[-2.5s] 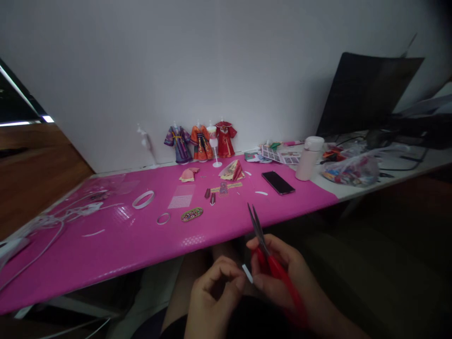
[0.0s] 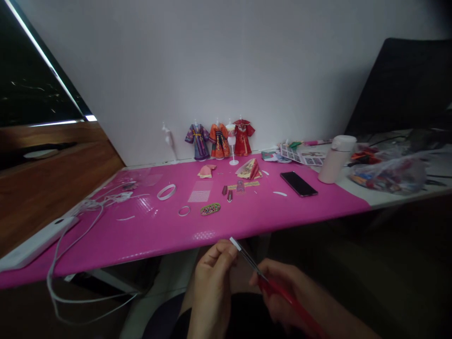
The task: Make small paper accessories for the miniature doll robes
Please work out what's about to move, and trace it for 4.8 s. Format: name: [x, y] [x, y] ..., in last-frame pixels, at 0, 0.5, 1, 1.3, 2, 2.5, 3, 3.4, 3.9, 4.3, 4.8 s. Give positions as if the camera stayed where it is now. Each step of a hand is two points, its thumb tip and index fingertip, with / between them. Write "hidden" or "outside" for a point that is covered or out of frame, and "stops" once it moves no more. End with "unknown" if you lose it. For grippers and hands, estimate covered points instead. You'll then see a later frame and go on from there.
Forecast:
right hand: [257, 304]/[253, 294] [259, 313]/[253, 295] [259, 314]/[257, 295] [262, 320]/[263, 304] [261, 317]/[260, 300] [262, 313]/[256, 293] [263, 313]/[259, 298] [258, 319]/[259, 300] stops

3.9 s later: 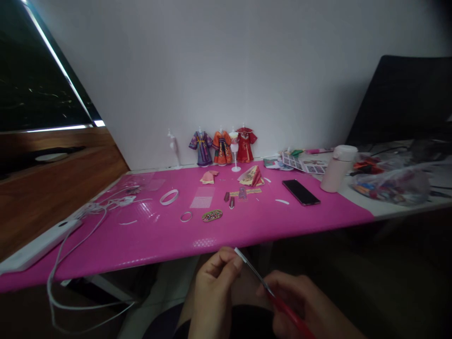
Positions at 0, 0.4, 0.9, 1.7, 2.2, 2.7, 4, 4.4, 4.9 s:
red-handled scissors: [273, 295] [273, 295] [272, 295] [273, 296] [273, 295] [273, 295] [274, 303] stops
right hand: [264, 331]/[262, 312] [264, 330]/[263, 315] [264, 331]/[262, 313] [262, 332]/[262, 314] [265, 329]/[263, 315] [260, 331]/[268, 316] [266, 335]/[266, 316] outside/[263, 317] [266, 335]/[272, 323]

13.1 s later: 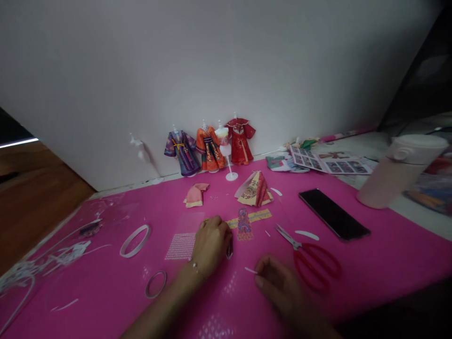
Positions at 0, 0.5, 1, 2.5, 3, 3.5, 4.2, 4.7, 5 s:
dark red pointed paper ornament: [230, 247] [230, 244] [227, 263] [221, 289] stops
left hand: [227, 233]/[229, 239] [230, 280]/[235, 258] [230, 312]/[233, 282] outside/[225, 326] outside/[225, 320] outside/[226, 314] outside/[224, 311] outside/[225, 309] [222, 338]/[225, 309]
right hand: [253, 275]/[260, 279] [252, 277]/[259, 279] [254, 284]/[260, 283] [227, 289]/[227, 294] stops

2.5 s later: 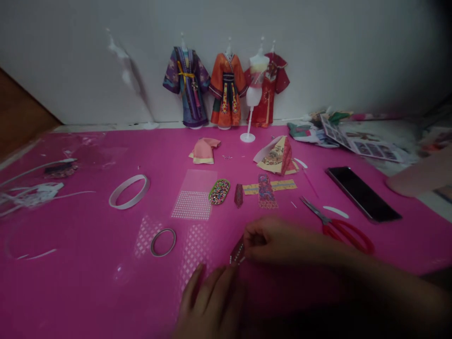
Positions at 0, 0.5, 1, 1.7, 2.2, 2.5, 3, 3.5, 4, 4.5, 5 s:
left hand: [239, 316]/[242, 286] [245, 315]/[243, 281] [247, 314]/[243, 275] [245, 307]/[242, 273] [242, 301]/[243, 271] [242, 299]/[243, 271] [242, 300]/[242, 269] [239, 298]/[242, 270] [241, 300]/[242, 270] [239, 296]/[242, 268] [245, 298]/[242, 268]

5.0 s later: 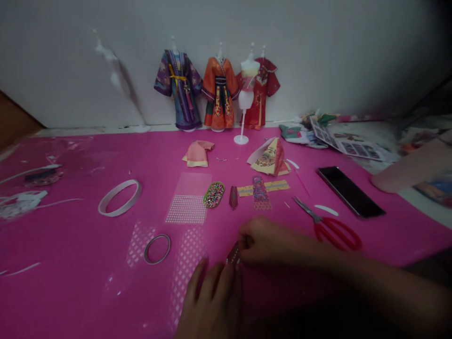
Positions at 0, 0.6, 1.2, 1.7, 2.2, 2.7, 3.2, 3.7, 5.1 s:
short white tape strip: hidden hidden hidden hidden hidden [238, 256] [239, 256] [240, 258] [222, 223]
dark red pointed paper ornament: [234, 253] [234, 253] [234, 254] [234, 253] [234, 251] [234, 252] [235, 252] [236, 254] [217, 224]
left hand: [242, 301]/[238, 271] [239, 300]/[238, 272] [247, 303]/[239, 270] [242, 300]/[239, 270] [233, 297]/[239, 267] [229, 295]/[237, 268] [235, 284]/[243, 271] [237, 283]/[247, 282] [224, 222]/[218, 226]
right hand: [246, 257]/[247, 258] [246, 256]/[247, 256] [246, 257]/[248, 257] [247, 255]/[248, 257] [249, 248]/[249, 251] [246, 244]/[246, 248] [241, 234]/[241, 235] [241, 238]/[246, 240] [222, 229]/[224, 229]

